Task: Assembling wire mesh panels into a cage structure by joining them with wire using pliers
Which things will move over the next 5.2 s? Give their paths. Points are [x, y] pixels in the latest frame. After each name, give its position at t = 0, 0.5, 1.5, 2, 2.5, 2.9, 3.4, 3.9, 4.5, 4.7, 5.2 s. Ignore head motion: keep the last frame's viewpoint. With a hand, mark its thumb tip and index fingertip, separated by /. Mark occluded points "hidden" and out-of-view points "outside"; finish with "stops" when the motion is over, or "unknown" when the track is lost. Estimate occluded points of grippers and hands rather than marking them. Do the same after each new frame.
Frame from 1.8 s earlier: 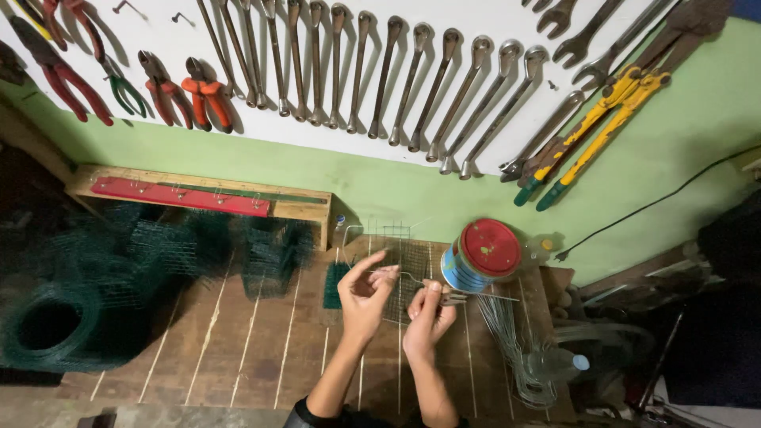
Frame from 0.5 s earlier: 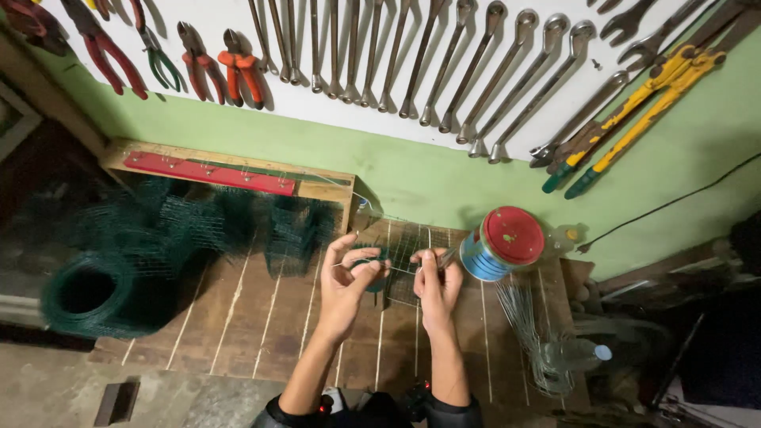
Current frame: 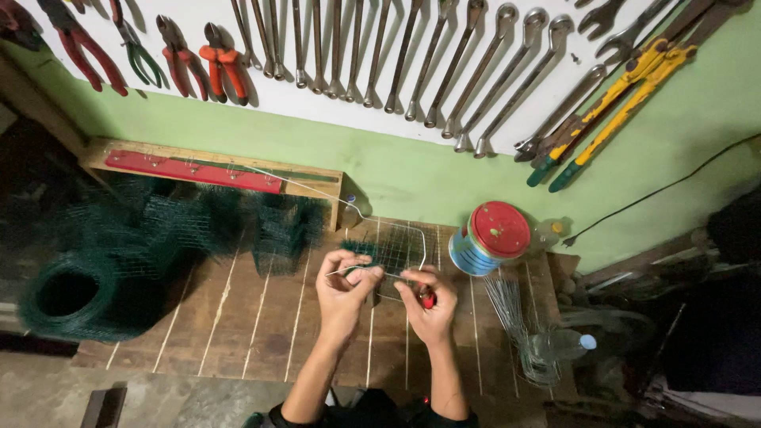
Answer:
red-handled pliers: [427, 297] [444, 295] [467, 276] [473, 272] [473, 275] [473, 275] [474, 275] [469, 275] [473, 275] [470, 279] [454, 285]
bent wire frame with mesh attached: [390, 247] [410, 246] [433, 247] [441, 247] [442, 247] [441, 247] [442, 247] [441, 245] [442, 242] [442, 246] [429, 249]
left hand: [373, 272]/[355, 257] [398, 272]/[391, 253] [426, 270]/[420, 253] [436, 285]/[422, 243] [430, 275]/[418, 245] [433, 280]/[424, 256] [435, 275]/[427, 254] [422, 269]/[409, 246] [412, 270]/[412, 245] [411, 277]/[411, 245] [397, 279]/[390, 248]
right hand: [399, 283]/[407, 274] [416, 283]/[429, 272] [441, 277]/[455, 263] [453, 269]/[458, 262] [448, 271]/[457, 266] [449, 273]/[459, 266] [453, 269]/[460, 264] [447, 270]/[446, 258] [455, 265]/[455, 253] [453, 269]/[455, 256] [435, 274]/[439, 259]

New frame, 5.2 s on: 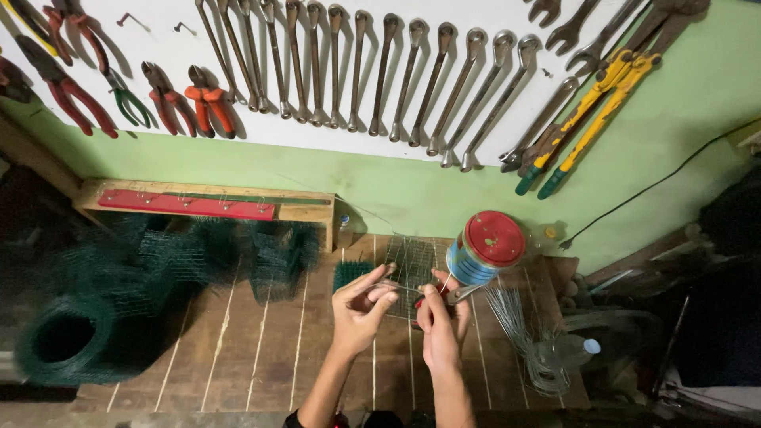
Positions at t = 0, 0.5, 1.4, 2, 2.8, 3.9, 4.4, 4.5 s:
red-handled pliers: [449, 297] [441, 302] [441, 295] [477, 280] [483, 284] [497, 287] [505, 286] [503, 286]
bent wire frame with mesh attached: [422, 264] [415, 268] [411, 263] [445, 251] [446, 256] [457, 259] stops
left hand: [393, 297]/[384, 267] [386, 286]/[376, 269] [384, 280]/[372, 270] [415, 280]/[416, 260] [425, 281]/[421, 267] [426, 281]/[425, 267] [427, 287]/[432, 272] [429, 290]/[434, 272]
right hand: [430, 288]/[433, 273] [419, 293]/[424, 277] [419, 288]/[423, 275] [454, 272]/[457, 259] [459, 277]/[464, 262] [472, 281]/[475, 265] [483, 276]/[483, 261] [481, 276]/[481, 260]

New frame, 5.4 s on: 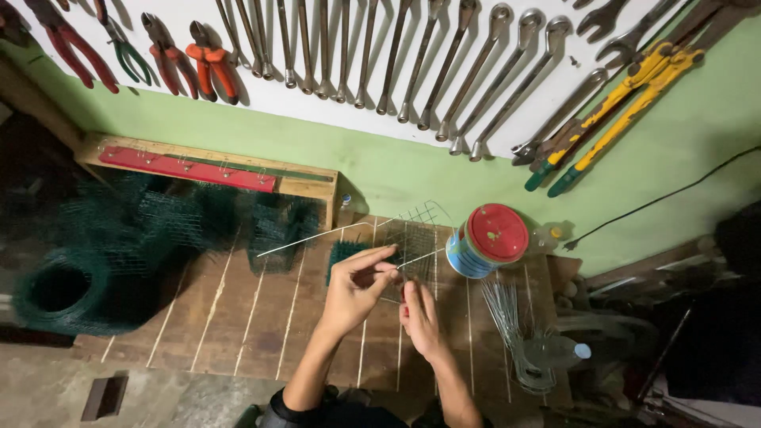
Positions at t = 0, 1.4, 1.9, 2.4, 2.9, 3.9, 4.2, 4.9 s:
bent wire frame with mesh attached: [414, 235] [395, 240] [394, 244] [398, 243] [396, 249] [405, 254] stops
left hand: [388, 273]/[392, 250] [368, 274]/[369, 253] [365, 282]/[374, 259] [370, 276]/[371, 252] [364, 284]/[377, 260] [374, 299]/[380, 271] [379, 297]/[384, 268] [378, 288]/[377, 265]
right hand: [411, 285]/[399, 290] [384, 281]/[371, 296] [387, 275]/[378, 302] [385, 283]/[371, 294] [384, 281]/[380, 304] [385, 297]/[392, 274] [390, 294]/[395, 271] [389, 293]/[389, 290]

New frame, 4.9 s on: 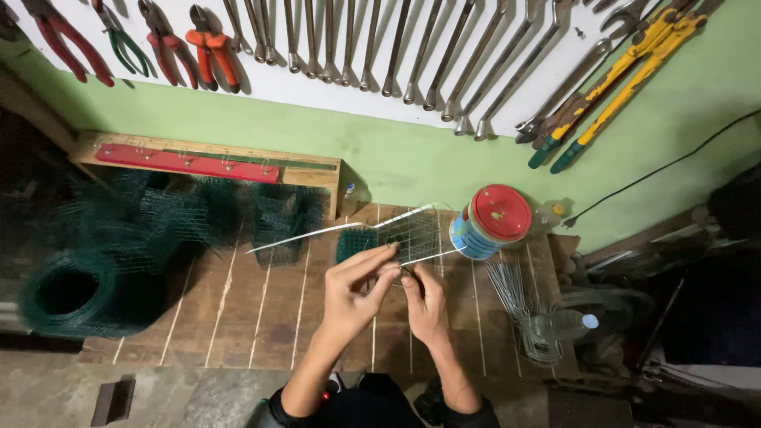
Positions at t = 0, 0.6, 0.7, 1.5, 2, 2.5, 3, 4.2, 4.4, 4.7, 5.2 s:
red-handled pliers: hidden [429, 271] [432, 270] [479, 251] [517, 237] [558, 239] [607, 239] [531, 248] [478, 265] [395, 255] [236, 268]
bent wire frame with mesh attached: [421, 235] [432, 259] [433, 259] [452, 260] [469, 244] [467, 232] [478, 241] [436, 253] [412, 255] [356, 281] [259, 277]
left hand: [395, 270]/[393, 247] [395, 292]/[407, 270] [396, 292]/[407, 271] [411, 295]/[421, 273] [428, 285]/[432, 259] [422, 274]/[427, 247] [424, 277]/[430, 254] [389, 257]/[381, 239] [369, 261]/[372, 257] [327, 284]/[330, 276] [268, 307]/[263, 300]
right hand: [404, 275]/[403, 272] [415, 293]/[415, 263] [416, 296]/[413, 261] [422, 296]/[428, 266] [432, 290]/[434, 269] [460, 270]/[455, 268] [475, 261]/[471, 262] [447, 258]/[440, 253] [436, 250]/[414, 250] [383, 265]/[372, 249] [292, 285]/[299, 283]

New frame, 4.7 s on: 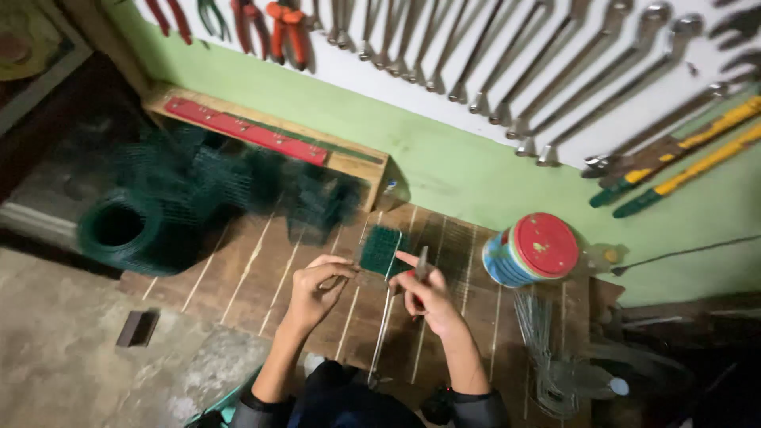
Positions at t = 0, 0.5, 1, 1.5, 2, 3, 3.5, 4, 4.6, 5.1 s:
red-handled pliers: [420, 273] [248, 239] [261, 239] [345, 265] [488, 294] [678, 368] stops
bent wire frame with mesh attached: [375, 285] [267, 250] [278, 263] [310, 255] stops
bare bent wire frame: hidden hidden hidden hidden hidden hidden hidden [523, 396] [536, 405] [549, 400]
left hand: [347, 278]/[352, 271] [287, 285]/[284, 276] [294, 281]/[289, 272] [304, 302]/[297, 283] [326, 325]/[320, 297] [511, 374]/[519, 357] [518, 357]/[515, 351] [521, 376]/[521, 373] [556, 398]/[549, 390] [553, 388]/[562, 367]
right hand: [407, 273]/[399, 255] [314, 269]/[321, 269] [312, 273]/[323, 273] [377, 324]/[379, 313] [445, 341]/[450, 334] [579, 410]/[580, 411] [548, 387]/[554, 387] [555, 396]/[544, 381] [565, 393]/[567, 405] [605, 397]/[595, 380]

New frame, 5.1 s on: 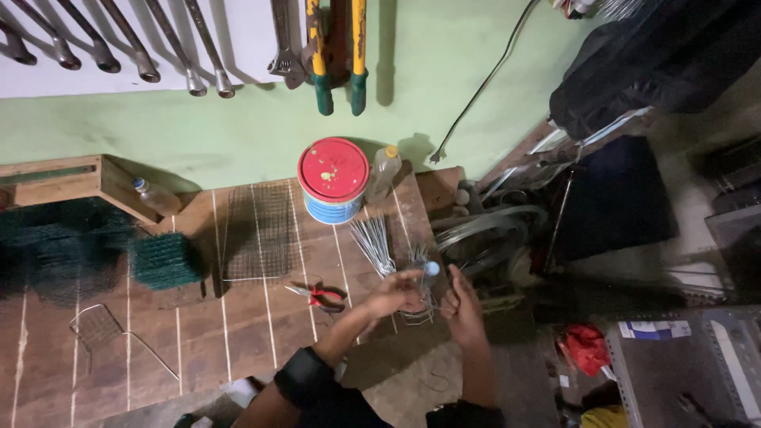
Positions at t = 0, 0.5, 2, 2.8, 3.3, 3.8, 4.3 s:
bare bent wire frame: [421, 307] [377, 252] [110, 262] [89, 283] [84, 281] [84, 255] [78, 265]
small green mesh panel: hidden hidden [173, 238] [173, 238] [191, 232] [153, 232] [161, 226]
left hand: [417, 296]/[423, 273] [349, 263]/[354, 247] [85, 261]/[90, 248] [56, 282]/[65, 265] [53, 281]/[62, 264] [45, 248]/[50, 229] [39, 252]/[38, 236]
right hand: [458, 279]/[450, 269] [406, 258]/[390, 251] [207, 257]/[214, 207] [181, 246]/[170, 183] [194, 230]/[200, 196] [159, 230]/[182, 174] [170, 220]/[195, 175]

